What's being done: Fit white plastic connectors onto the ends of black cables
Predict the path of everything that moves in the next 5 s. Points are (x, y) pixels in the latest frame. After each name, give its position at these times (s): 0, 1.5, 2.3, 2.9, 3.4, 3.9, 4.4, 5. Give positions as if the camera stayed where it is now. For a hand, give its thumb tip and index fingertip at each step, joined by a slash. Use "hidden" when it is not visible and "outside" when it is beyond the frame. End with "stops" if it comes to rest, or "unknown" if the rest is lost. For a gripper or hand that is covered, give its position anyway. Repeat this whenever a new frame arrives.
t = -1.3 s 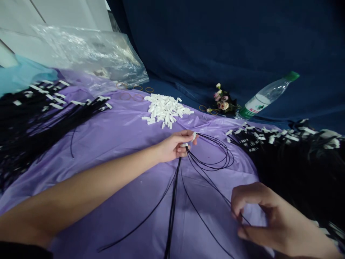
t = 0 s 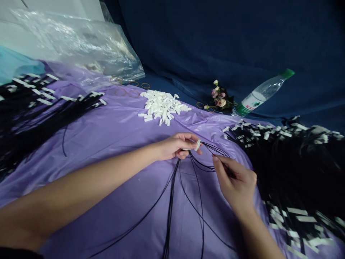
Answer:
black cable bundle with white connectors: (191, 154) (193, 157) (191, 149) (192, 152) (193, 154) (193, 155) (193, 157) (189, 145)
left hand: (199, 147)/(199, 145) (203, 151)/(201, 149) (198, 140)/(197, 140) (199, 146)/(200, 144) (201, 146)/(201, 144) (202, 147)/(201, 146) (203, 150)/(201, 149) (193, 137)/(193, 135)
right hand: (215, 162)/(212, 159) (211, 158)/(208, 158) (218, 165)/(215, 163) (214, 165)/(215, 164) (213, 162)/(213, 165) (216, 159)/(214, 163) (212, 157)/(210, 157) (197, 177)/(194, 170)

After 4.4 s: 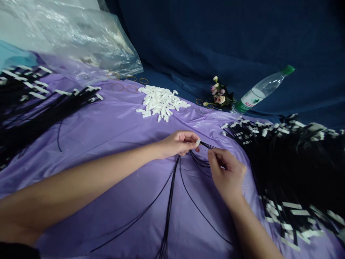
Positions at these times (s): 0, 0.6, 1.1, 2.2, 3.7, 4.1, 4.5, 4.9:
black cable bundle with white connectors: (191, 153) (188, 141) (189, 144) (183, 138) (188, 147) stops
left hand: (201, 145)/(200, 145) (192, 133)/(192, 131) (197, 136)/(197, 136) (184, 124)/(186, 122) (196, 139)/(194, 138) (198, 140)/(197, 138) stops
right hand: (211, 153)/(209, 153) (195, 173)/(193, 166) (185, 171)/(188, 172) (220, 160)/(214, 158) (211, 154)/(207, 151) (209, 151)/(206, 151) (205, 150)/(202, 150) (203, 150)/(201, 151)

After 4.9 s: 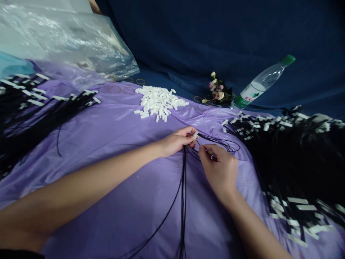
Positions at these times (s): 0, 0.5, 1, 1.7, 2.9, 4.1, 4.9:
left hand: (197, 138)/(197, 138) (197, 138)/(197, 138) (190, 131)/(189, 130) (190, 132)/(190, 130) (192, 134)/(191, 132) (196, 137)/(195, 138) (193, 134)/(192, 133)
right hand: (203, 148)/(201, 150) (201, 147)/(200, 148) (193, 162)/(188, 162) (196, 159)/(193, 158) (205, 154)/(207, 163) (204, 147)/(203, 145) (203, 150)/(205, 144)

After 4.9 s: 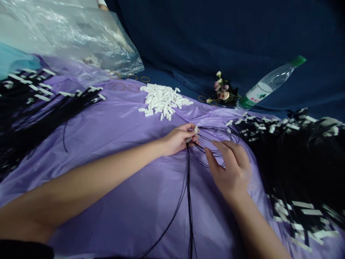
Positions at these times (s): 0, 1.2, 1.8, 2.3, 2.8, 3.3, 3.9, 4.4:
left hand: (198, 134)/(197, 132) (192, 128)/(192, 128) (192, 127)/(193, 127) (192, 127)/(193, 127) (192, 127)/(192, 127) (191, 127)/(192, 127) (192, 127)/(192, 127) (187, 126)/(188, 124)
right hand: (208, 150)/(211, 144) (202, 159)/(201, 160) (196, 166)/(186, 164) (196, 164)/(190, 164) (201, 160)/(196, 162) (192, 165)/(193, 162) (202, 158)/(194, 159) (246, 156)/(240, 149)

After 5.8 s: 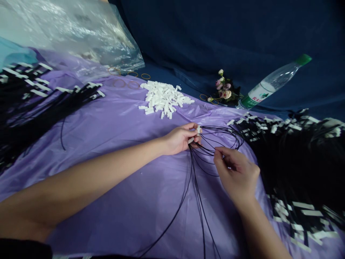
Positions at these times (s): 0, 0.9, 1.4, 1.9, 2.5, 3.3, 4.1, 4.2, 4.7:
left hand: (201, 133)/(198, 130) (201, 135)/(201, 134) (203, 139)/(203, 136) (199, 133)/(197, 132) (196, 131)/(196, 130) (197, 132)/(196, 130) (203, 138)/(202, 137) stops
right hand: (217, 154)/(215, 151) (219, 155)/(216, 147) (209, 148)/(207, 146) (213, 154)/(213, 149) (196, 178)/(190, 178) (284, 156)/(287, 156) (213, 150)/(211, 151) stops

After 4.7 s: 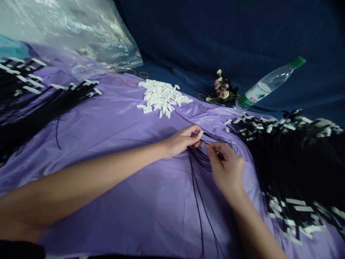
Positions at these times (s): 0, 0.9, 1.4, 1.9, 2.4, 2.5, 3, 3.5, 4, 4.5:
black cable bundle with white connectors: (192, 149) (188, 138) (188, 138) (188, 139) (190, 143) stops
left hand: (203, 138)/(201, 138) (189, 123)/(189, 121) (188, 123)/(188, 122) (190, 125)/(190, 123) (197, 132)/(196, 130) (198, 132)/(196, 131) (199, 133)/(197, 133) stops
right hand: (209, 147)/(207, 148) (208, 165)/(204, 164) (201, 170)/(192, 170) (289, 159)/(269, 152) (209, 154)/(208, 158) (210, 153)/(208, 159) (212, 153)/(210, 155) (211, 156)/(208, 152) (212, 157)/(209, 152) (214, 149)/(209, 152)

